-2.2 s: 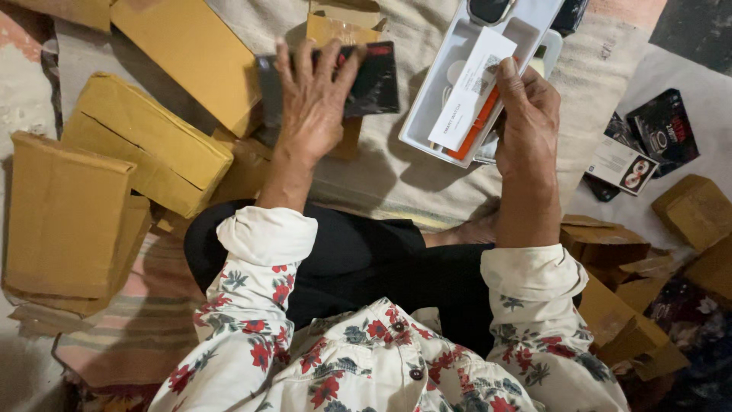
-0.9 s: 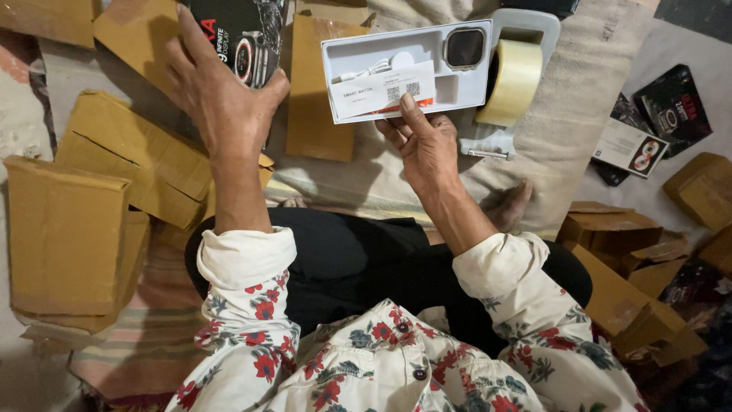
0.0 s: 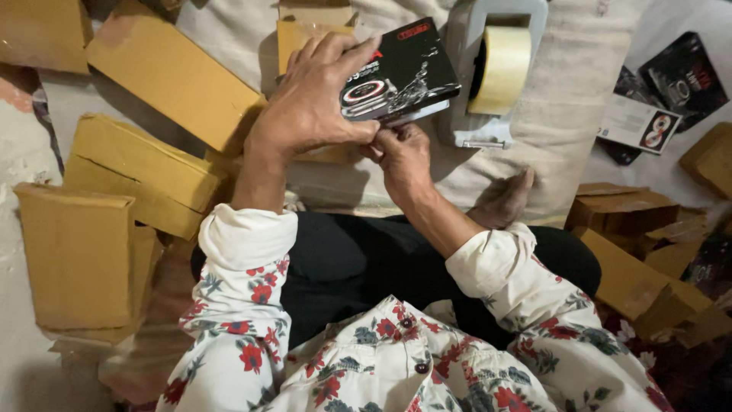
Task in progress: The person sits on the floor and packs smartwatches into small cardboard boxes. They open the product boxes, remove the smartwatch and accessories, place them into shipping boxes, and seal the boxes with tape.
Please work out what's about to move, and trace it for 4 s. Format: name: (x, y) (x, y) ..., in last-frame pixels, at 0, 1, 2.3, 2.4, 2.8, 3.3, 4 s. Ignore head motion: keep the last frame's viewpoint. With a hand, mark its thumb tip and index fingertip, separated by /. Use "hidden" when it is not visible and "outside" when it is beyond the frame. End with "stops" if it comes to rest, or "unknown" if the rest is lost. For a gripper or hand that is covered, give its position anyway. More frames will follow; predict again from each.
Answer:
black smartwatch box lid: (383, 74) (426, 69) (459, 42) (460, 42) (414, 54) (360, 80) (383, 68)
small brown cardboard shipping box: (312, 34) (312, 34) (365, 142) (367, 142) (371, 151) (358, 132) (372, 126)
left hand: (370, 131)/(372, 33) (301, 51)/(258, 17) (345, 54)/(357, 47) (348, 55)/(362, 49) (348, 67)/(368, 57) (319, 56)/(339, 46) (358, 50)/(369, 53)
right hand: (373, 127)/(371, 121) (466, 65)/(453, 63) (481, 45)/(507, 17) (476, 46)/(541, 5) (418, 77)/(474, 13) (373, 113)/(387, 71) (394, 91)/(407, 66)

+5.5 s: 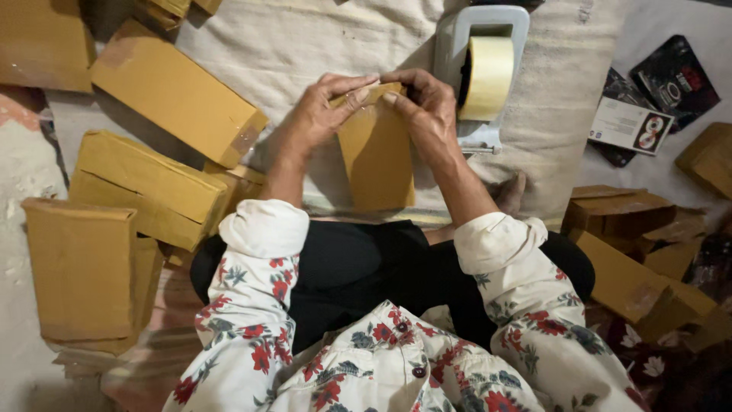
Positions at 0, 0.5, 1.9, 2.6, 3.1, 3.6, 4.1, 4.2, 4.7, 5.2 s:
small brown cardboard shipping box: (376, 147) (361, 99) (391, 194) (386, 196) (389, 193) (379, 147) (362, 144) (364, 143) (365, 130) (320, 127)
piece of clear tape: hidden hidden hidden (471, 161) (464, 181) (428, 173) (370, 143) (369, 141) hidden hidden
left hand: (369, 102)/(370, 80) (359, 111)/(354, 84) (431, 150)/(435, 130) (421, 143)/(424, 128) (425, 138)/(427, 123) (388, 119)/(359, 64) (366, 166)/(331, 120) (362, 170)/(338, 124) (344, 174)/(358, 117) (319, 95)/(285, 89)
right hand: (390, 101)/(387, 83) (396, 102)/(396, 93) (487, 120)/(494, 120) (475, 163)/(470, 178) (474, 169)/(469, 180) (435, 178)/(430, 191) (378, 150)/(381, 168) (376, 149)/(379, 167) (351, 152)/(357, 160) (356, 163)/(368, 167)

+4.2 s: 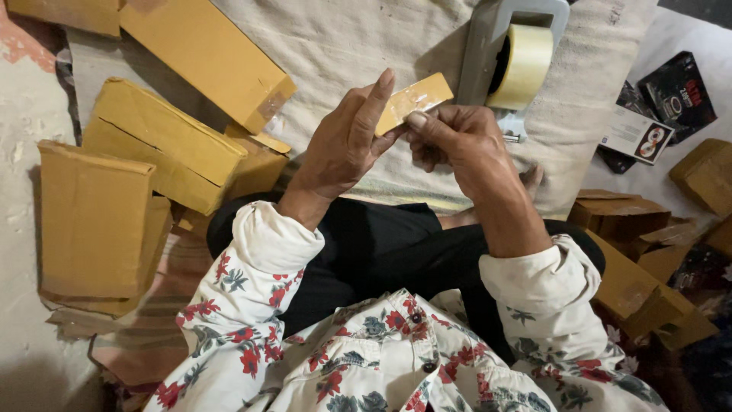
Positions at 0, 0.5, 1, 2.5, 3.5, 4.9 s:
small brown cardboard shipping box: (409, 105) (403, 92) (351, 85) (371, 74) (377, 82) (384, 85)
left hand: (397, 137)/(392, 77) (374, 139)/(402, 75) (355, 46)/(316, 35) (369, 57)/(350, 26) (371, 136)/(382, 46) (375, 47)/(358, 45)
right hand: (416, 115)/(415, 135) (384, 116)/(387, 126) (379, 131)/(389, 137) (375, 80)/(385, 34) (376, 124)/(396, 50) (398, 47)/(415, 42)

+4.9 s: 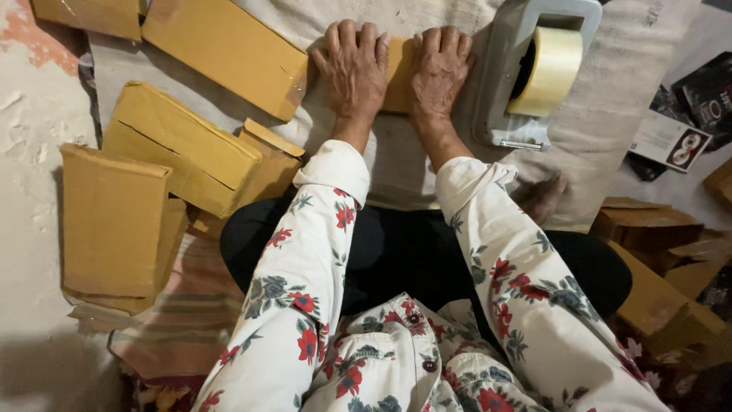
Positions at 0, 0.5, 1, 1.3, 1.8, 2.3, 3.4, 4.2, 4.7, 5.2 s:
small brown cardboard shipping box: (397, 74) (396, 66) (398, 78) (399, 70) (401, 70) (406, 52) (406, 110) outside (730, 203) (730, 203)
black smartwatch box lid: hidden hidden hidden hidden hidden hidden outside outside outside (437, 17)
left hand: (390, 35)/(371, 33) (391, 72)/(378, 30) (409, 121)/(384, 39) (411, 112)/(388, 36) (392, 113)/(397, 51) (407, 44)/(401, 9) (379, 42)/(353, 64) (349, 116)/(337, 99) (371, 59)/(366, 47) unknown
right hand: (413, 36)/(429, 31) (396, 78)/(428, 33) (395, 51)/(405, 33) (400, 99)/(433, 47) (435, 108)/(433, 54) (412, 48)/(434, 15) (470, 100)/(493, 69) outside (458, 165)/(446, 144) (422, 176)/(434, 151)

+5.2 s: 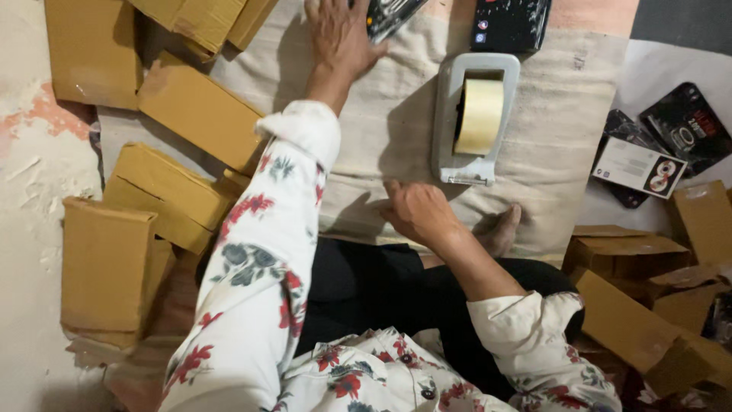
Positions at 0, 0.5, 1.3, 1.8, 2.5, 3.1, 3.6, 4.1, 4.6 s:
black smartwatch box lid: (376, 82) (367, 125) (364, 111) (344, 107) (302, 87) stops
white tray with smartwatch and orange strap: hidden hidden hidden (372, 135) (428, 70) (367, 94) (395, 103) (367, 102) (384, 124)
right hand: (384, 210)/(393, 188) (387, 162)/(381, 140) (369, 132)/(359, 125) (397, 137)/(387, 138) (441, 95)/(438, 82) (412, 123)/(454, 98) (313, 192)/(335, 112) (395, 111)/(444, 56) (453, 83)/(461, 73)

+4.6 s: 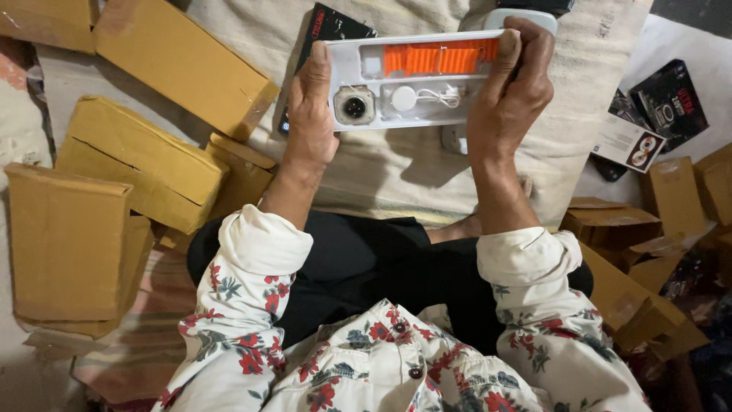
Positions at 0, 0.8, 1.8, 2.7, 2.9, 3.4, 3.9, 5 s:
white tray with smartwatch and orange strap: (414, 81) (396, 50) (384, 39) (403, 66) (359, 58) (396, 111) (392, 56) (392, 74)
left hand: (317, 53)/(344, 50) (293, 43)/(326, 29) (277, 41)/(308, 31) (288, 47)/(331, 24) (339, 56)/(344, 31) (371, 89)/(394, 61) (299, 41)/(344, 27) (285, 34)/(330, 26)
right hand: (505, 38)/(511, 27) (323, 161)/(354, 83) (333, 161)/(342, 92) (491, 51)/(478, 63) (435, 88)/(433, 91) (482, 54)/(468, 48) (429, 79)/(510, 16) (494, 64)/(483, 55)

